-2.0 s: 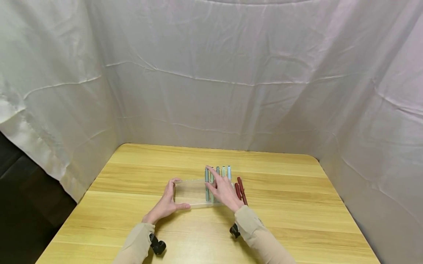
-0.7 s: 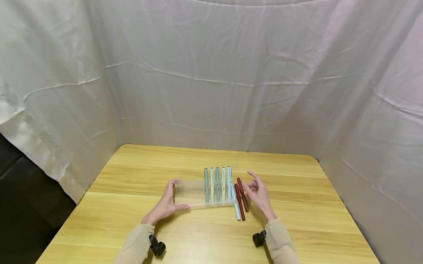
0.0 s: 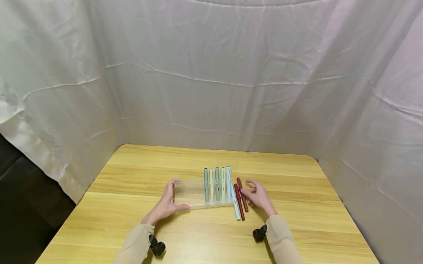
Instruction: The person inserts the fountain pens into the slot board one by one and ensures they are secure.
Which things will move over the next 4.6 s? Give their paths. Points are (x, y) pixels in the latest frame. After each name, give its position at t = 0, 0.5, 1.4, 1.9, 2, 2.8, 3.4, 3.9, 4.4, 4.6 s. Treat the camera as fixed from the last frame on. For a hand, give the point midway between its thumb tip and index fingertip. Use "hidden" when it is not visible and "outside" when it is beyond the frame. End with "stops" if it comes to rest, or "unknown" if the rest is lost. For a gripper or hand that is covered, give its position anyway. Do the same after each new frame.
dark red fountain pen: (243, 194) (245, 198) (245, 201) (246, 202) (246, 202) (246, 203) (247, 205) (248, 204) (247, 200) (245, 197)

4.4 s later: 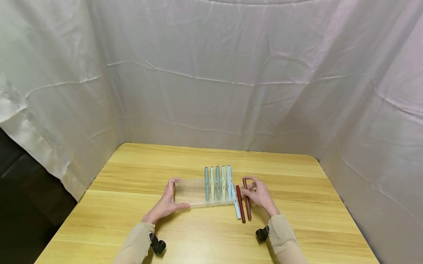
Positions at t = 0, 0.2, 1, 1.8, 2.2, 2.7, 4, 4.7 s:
dark red fountain pen: (247, 199) (245, 196) (238, 187) (224, 184) (219, 183) (211, 183) (204, 186) (203, 187)
right hand: (244, 183) (244, 181) (239, 175) (226, 173) (219, 173) (213, 173) (206, 177) (204, 179)

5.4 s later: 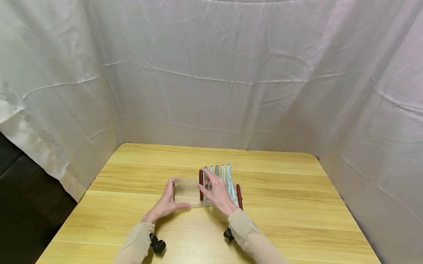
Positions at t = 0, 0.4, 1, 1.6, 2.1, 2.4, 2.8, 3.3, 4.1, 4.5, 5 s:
right hand: (200, 177) (200, 175) (200, 174) (204, 174) (227, 175) (241, 176) (247, 180) (248, 184) (245, 187) stops

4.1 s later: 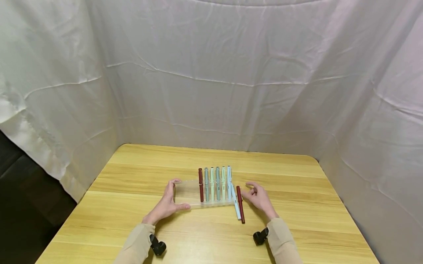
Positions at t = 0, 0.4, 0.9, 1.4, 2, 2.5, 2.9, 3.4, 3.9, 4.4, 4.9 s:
dark red fountain pen: (241, 205) (241, 205) (241, 205) (245, 206) (251, 206) (253, 203) (254, 202) (253, 201) (252, 199) (251, 197) (248, 192)

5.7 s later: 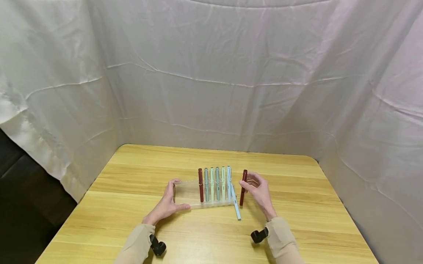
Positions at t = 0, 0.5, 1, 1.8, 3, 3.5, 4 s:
dark red fountain pen: (243, 188) (229, 185) (211, 185) (202, 186) (197, 189) stops
right hand: (242, 179) (230, 176) (213, 178) (203, 177) (197, 180) (196, 179) (196, 177)

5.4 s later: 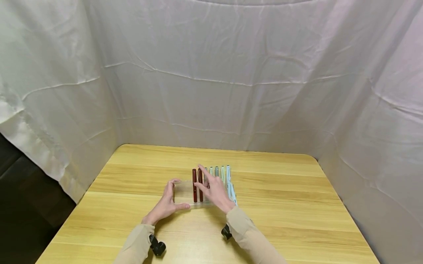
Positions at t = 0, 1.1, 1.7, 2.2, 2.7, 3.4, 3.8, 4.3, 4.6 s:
right hand: (198, 174) (243, 182) (242, 189) (241, 191) stops

